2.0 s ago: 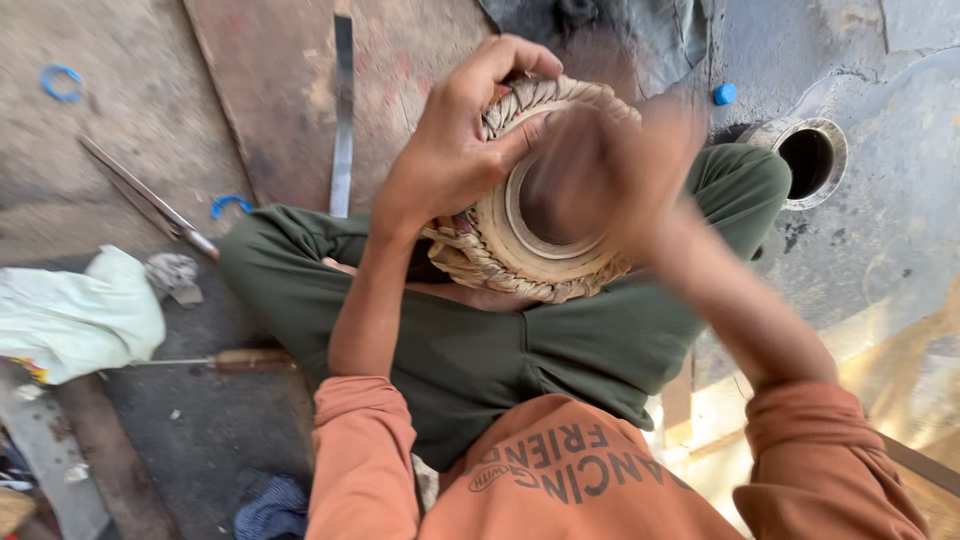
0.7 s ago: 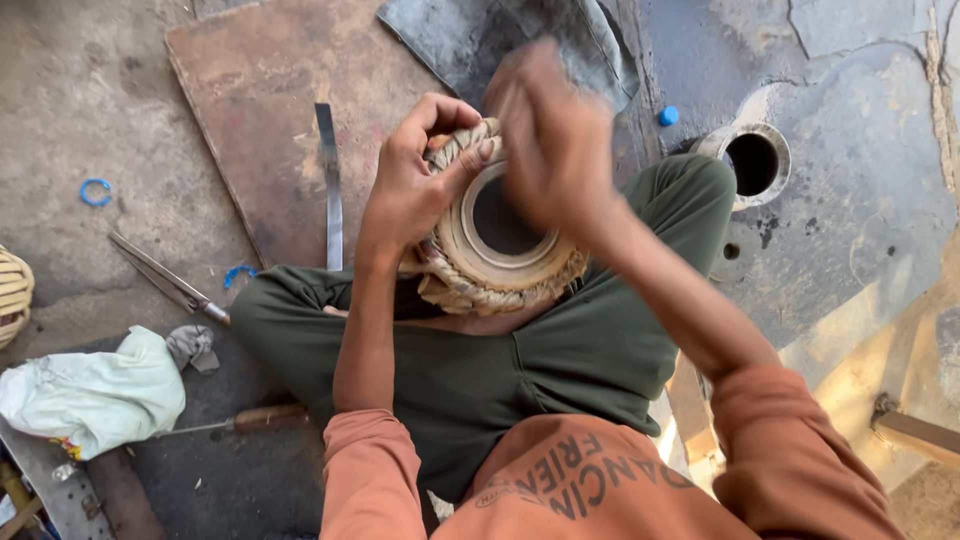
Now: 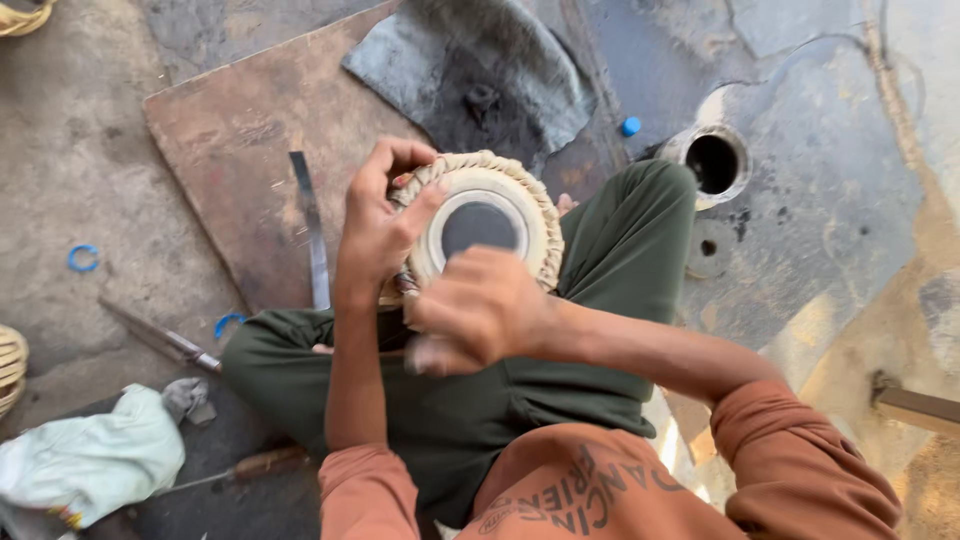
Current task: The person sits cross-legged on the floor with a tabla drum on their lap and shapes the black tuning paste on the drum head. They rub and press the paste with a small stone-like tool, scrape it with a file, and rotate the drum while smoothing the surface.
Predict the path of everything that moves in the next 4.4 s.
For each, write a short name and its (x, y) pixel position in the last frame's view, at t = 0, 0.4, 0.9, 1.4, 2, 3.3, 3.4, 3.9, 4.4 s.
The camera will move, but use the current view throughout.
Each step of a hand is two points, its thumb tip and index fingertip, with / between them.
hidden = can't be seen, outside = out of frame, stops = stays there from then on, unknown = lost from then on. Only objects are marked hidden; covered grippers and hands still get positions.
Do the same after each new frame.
small polishing stone: (430, 355) (442, 347) (457, 337) (480, 101) (474, 118) hidden hidden hidden hidden
right hand: (441, 193)/(441, 167) (445, 160)/(445, 133) (439, 247)/(434, 214) (448, 191)/(448, 160) (453, 176)/(460, 161) (459, 247)/(457, 219) (481, 179)/(484, 163) (468, 162)/(461, 123) (452, 205)/(442, 186)

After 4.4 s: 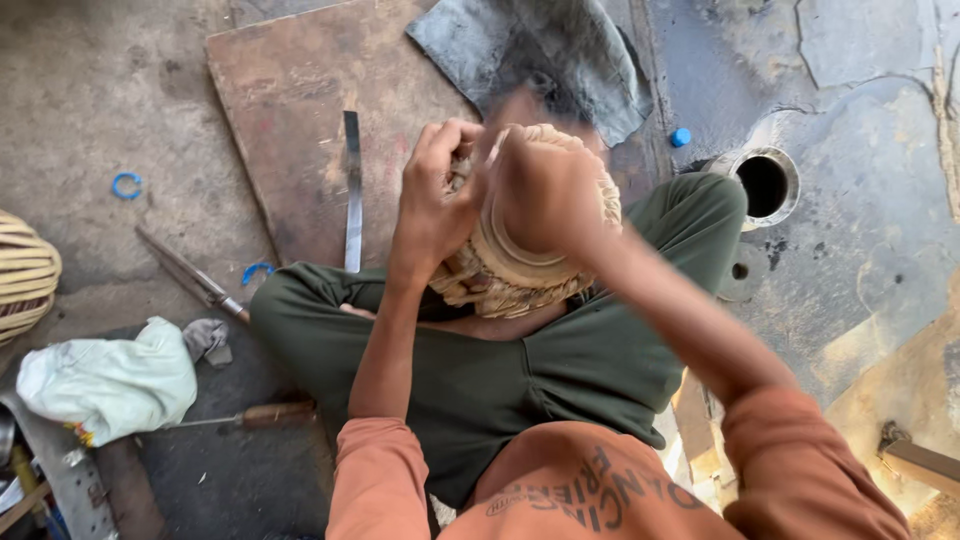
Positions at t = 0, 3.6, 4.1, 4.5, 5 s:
tabla drum with braided rim: (528, 220) (545, 171) (552, 159) (533, 190) (522, 210)
left hand: (491, 158)/(485, 134) (506, 207)/(481, 185) (510, 205)/(476, 179) (488, 228)/(458, 202) (574, 237)/(506, 208)
right hand: (506, 184)/(499, 163) (538, 124)/(536, 124) (539, 158)/(539, 165) (563, 104)/(561, 127) (573, 113)/(558, 119)

